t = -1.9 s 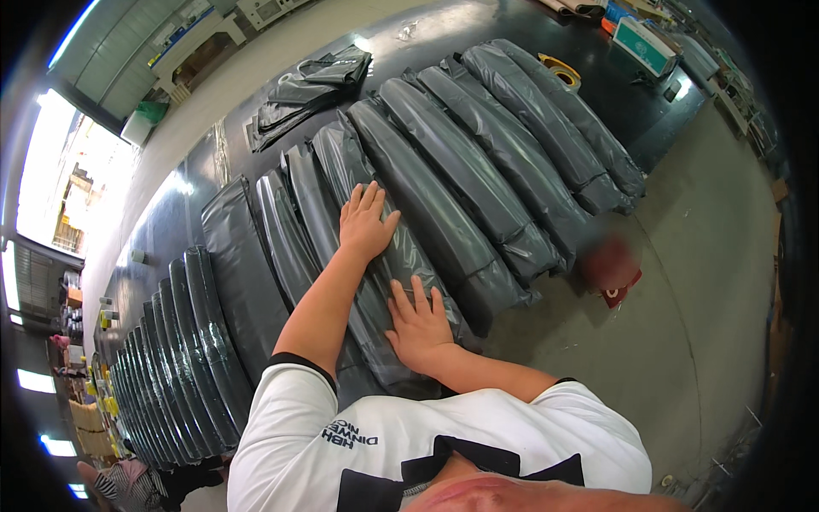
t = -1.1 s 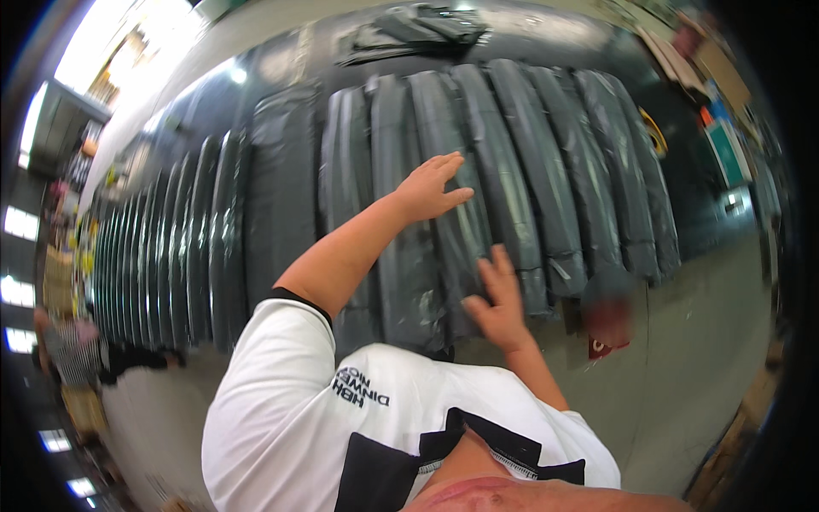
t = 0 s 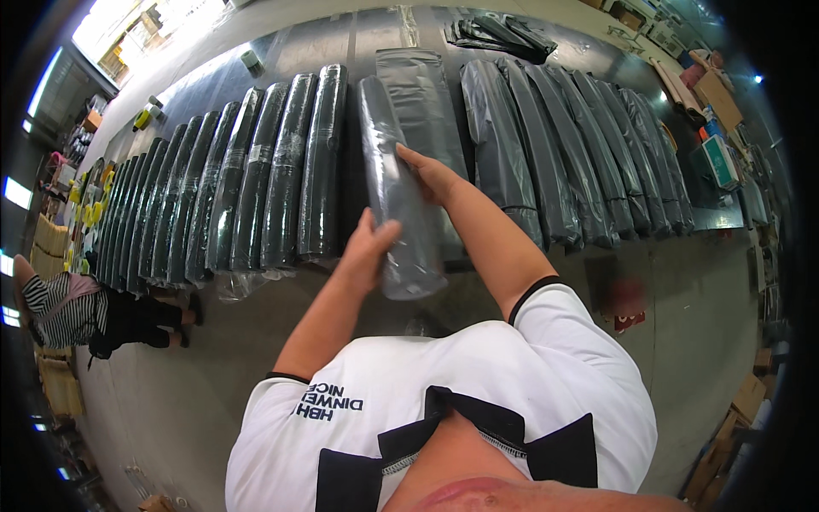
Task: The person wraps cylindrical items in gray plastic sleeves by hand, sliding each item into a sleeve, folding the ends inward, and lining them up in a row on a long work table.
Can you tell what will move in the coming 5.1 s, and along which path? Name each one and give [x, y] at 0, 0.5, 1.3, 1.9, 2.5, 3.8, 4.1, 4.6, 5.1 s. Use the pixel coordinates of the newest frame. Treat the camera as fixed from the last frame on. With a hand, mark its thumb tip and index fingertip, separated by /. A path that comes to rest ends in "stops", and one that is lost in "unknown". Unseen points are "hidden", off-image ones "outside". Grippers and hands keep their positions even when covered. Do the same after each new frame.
dark roll in clear film: [397, 186] [513, 204] [498, 276] [489, 286] [489, 290] [481, 251] [463, 237] [462, 231] [428, 234]
gray plastic sleeve: [429, 128] [429, 128] [416, 141] [422, 133] [424, 134] [416, 123] [416, 123] [427, 124] [422, 128]
left hand: [400, 227]/[395, 208] [439, 222]/[433, 202] [411, 231]/[416, 216] [411, 193]/[408, 195] [396, 236]/[412, 212] [405, 193]/[398, 186] [399, 169]/[388, 145] [408, 188]/[408, 169] [396, 208]/[395, 202]
right hand: [399, 151]/[391, 171] [543, 223]/[499, 228] [543, 341]/[511, 315] [536, 353]/[509, 320] [529, 359]/[515, 317] [489, 256]/[472, 236] [456, 251]/[471, 211] [453, 244]/[481, 201] [424, 214]/[468, 192]

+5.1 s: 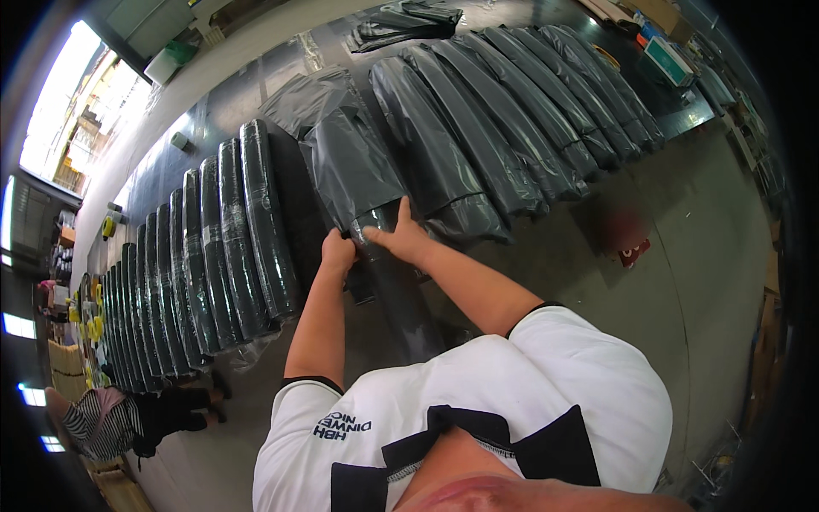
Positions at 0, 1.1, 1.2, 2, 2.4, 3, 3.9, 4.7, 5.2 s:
dark roll in clear film: [384, 256] [415, 299] hidden hidden hidden hidden hidden hidden hidden
gray plastic sleeve: [343, 154] [365, 212] [365, 212] [350, 180] [336, 181] [340, 181] [362, 195] [369, 186] [363, 177]
left hand: [350, 239]/[348, 233] [377, 315]/[371, 299] [395, 322]/[386, 306] [376, 279]/[379, 291] [381, 283]/[389, 289] [399, 291]/[398, 289] [403, 316]/[401, 324] [369, 262]/[389, 243] [371, 266]/[389, 252]
right hand: [371, 239]/[410, 198] [435, 277]/[433, 272] [445, 293]/[433, 281] [427, 240]/[419, 221] [388, 245]/[379, 239] [386, 252]/[378, 247] [403, 307]/[391, 299] [536, 319]/[534, 310] [453, 250]/[429, 236]

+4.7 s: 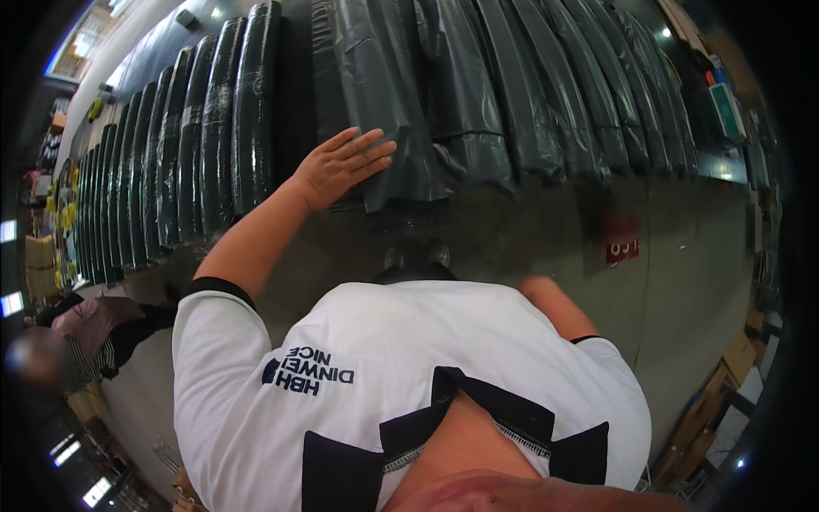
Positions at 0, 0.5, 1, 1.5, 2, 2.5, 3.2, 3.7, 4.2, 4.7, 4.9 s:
gray plastic sleeve: [381, 90] [378, 81] [374, 85] [368, 58] [367, 50] [386, 46] [408, 25] [409, 51] [420, 58] stops
gray plastic sleeve: hidden hidden hidden hidden hidden [337, 64] [353, 68] [329, 97] [311, 81] stops
stack of flat gray plastic sleeves: [329, 90] [329, 90] [329, 90] [329, 90] [329, 90] [329, 90] [350, 77] [334, 109] [325, 98] stops
left hand: [356, 171]/[385, 156] [358, 176]/[382, 166] [342, 182]/[366, 171] [331, 129]/[336, 148] [348, 134]/[340, 116] [341, 97]/[319, 103] [330, 98]/[320, 98] [319, 124]/[307, 119] [314, 113]/[285, 90] [306, 197]/[277, 155] [297, 189]/[265, 160]
right hand: [511, 282]/[511, 273] [452, 184]/[431, 161] [440, 193]/[407, 179] [417, 96]/[412, 109] [365, 102]/[395, 68] [389, 102]/[396, 81] [435, 38]/[420, 44] [422, 147]/[460, 90] [390, 150]/[413, 106] [347, 164]/[355, 127] [327, 142]/[344, 114]

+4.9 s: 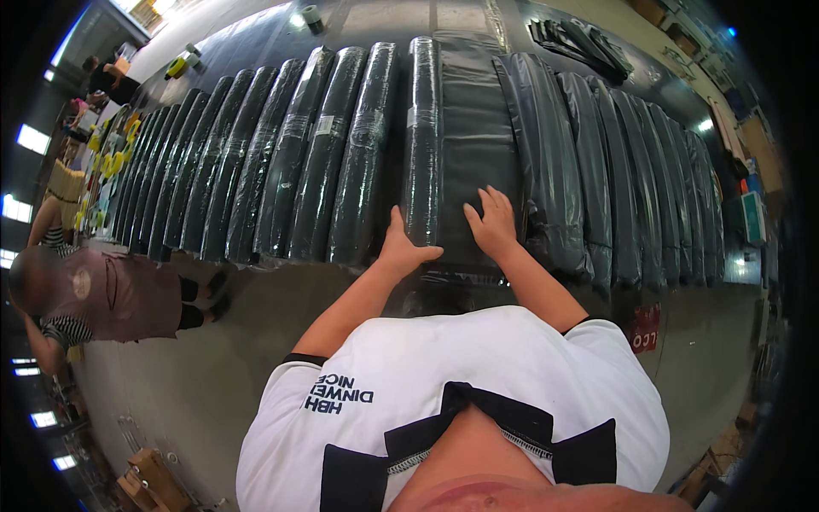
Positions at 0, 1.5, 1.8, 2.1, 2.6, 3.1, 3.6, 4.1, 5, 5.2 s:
dark roll in clear film: [424, 147] [528, 313] [514, 316] [507, 313] [514, 310] [490, 214] [467, 204] [466, 209] [475, 257] [478, 264]
gray plastic sleeve: [476, 147] [476, 155] [482, 147] [476, 146] [475, 150] [467, 84] [455, 93] [462, 99] [480, 143] [489, 141]
left hand: [437, 249]/[403, 207] [447, 238]/[454, 226] [452, 227]/[451, 222] [462, 207]/[458, 205] [453, 232]/[449, 229] [453, 135]/[450, 134] [439, 145]/[432, 139] [436, 154]/[436, 152] [447, 225]/[439, 223] [451, 220]/[440, 220]
right hand: [467, 210]/[484, 189] [531, 396]/[535, 356] [533, 390]/[535, 363] [525, 389]/[539, 356] [527, 389]/[535, 342] [469, 218]/[515, 189] [488, 146]/[493, 153] [491, 147]/[496, 158] [501, 228]/[505, 234] [512, 223]/[515, 230]

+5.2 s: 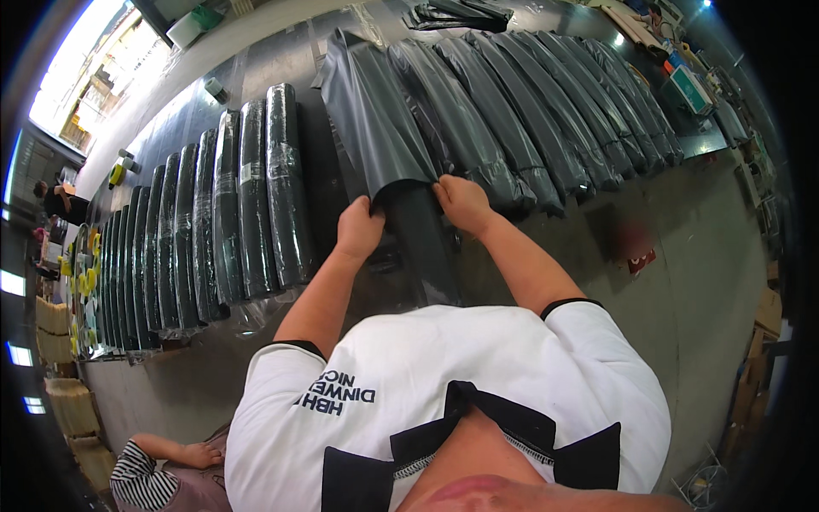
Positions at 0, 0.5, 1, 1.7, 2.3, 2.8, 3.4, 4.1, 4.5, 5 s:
dark roll in clear film: [420, 237] [431, 273] [432, 274] [471, 290] [489, 306] hidden hidden hidden hidden hidden
gray plastic sleeve: [375, 122] [390, 157] [394, 166] [390, 165] [401, 168] [380, 158] [381, 159] [379, 153] [382, 167] [385, 171]
left hand: [379, 209]/[371, 213] [400, 264]/[391, 262] [411, 280]/[400, 269] [333, 91]/[325, 90] [427, 124]/[421, 116] [466, 226]/[453, 217] [479, 230]/[470, 226] [444, 221]/[445, 194] [376, 215]/[389, 234] [387, 252]/[385, 263]
right hand: [435, 186]/[443, 193] [452, 241]/[460, 246] [452, 261]/[453, 251] [466, 307]/[491, 265] [491, 320]/[505, 298] [446, 282]/[449, 263] [421, 261]/[416, 250] [418, 253]/[416, 237] [421, 259]/[418, 243] [399, 253]/[398, 236]

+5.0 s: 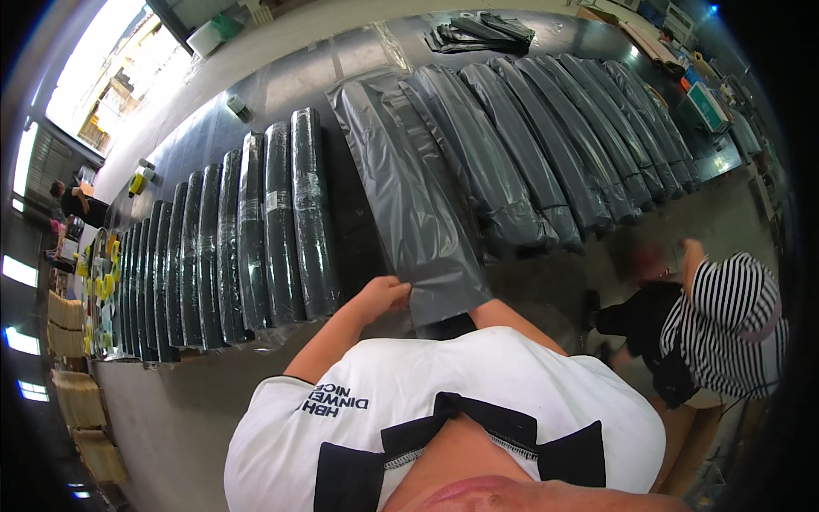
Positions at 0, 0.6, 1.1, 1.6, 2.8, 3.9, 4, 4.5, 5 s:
gray plastic sleeve: [409, 205] [395, 207] [408, 211] [409, 203] [387, 200] [397, 199] [392, 202] [417, 218] [419, 241]
left hand: [411, 285]/[409, 295] [400, 295]/[403, 300] [385, 274]/[396, 287] [398, 253]/[394, 265] [385, 268]/[389, 267] [380, 263]/[387, 268] [377, 262]/[382, 266] [403, 285]/[403, 287] [432, 347]/[432, 342]
right hand: [422, 286]/[421, 269] [412, 288]/[412, 271] [429, 329]/[422, 312] [454, 275]/[452, 255] [439, 247]/[443, 248] [442, 241]/[455, 231] [431, 253]/[452, 229] [466, 277]/[469, 241] [437, 338]/[426, 331]

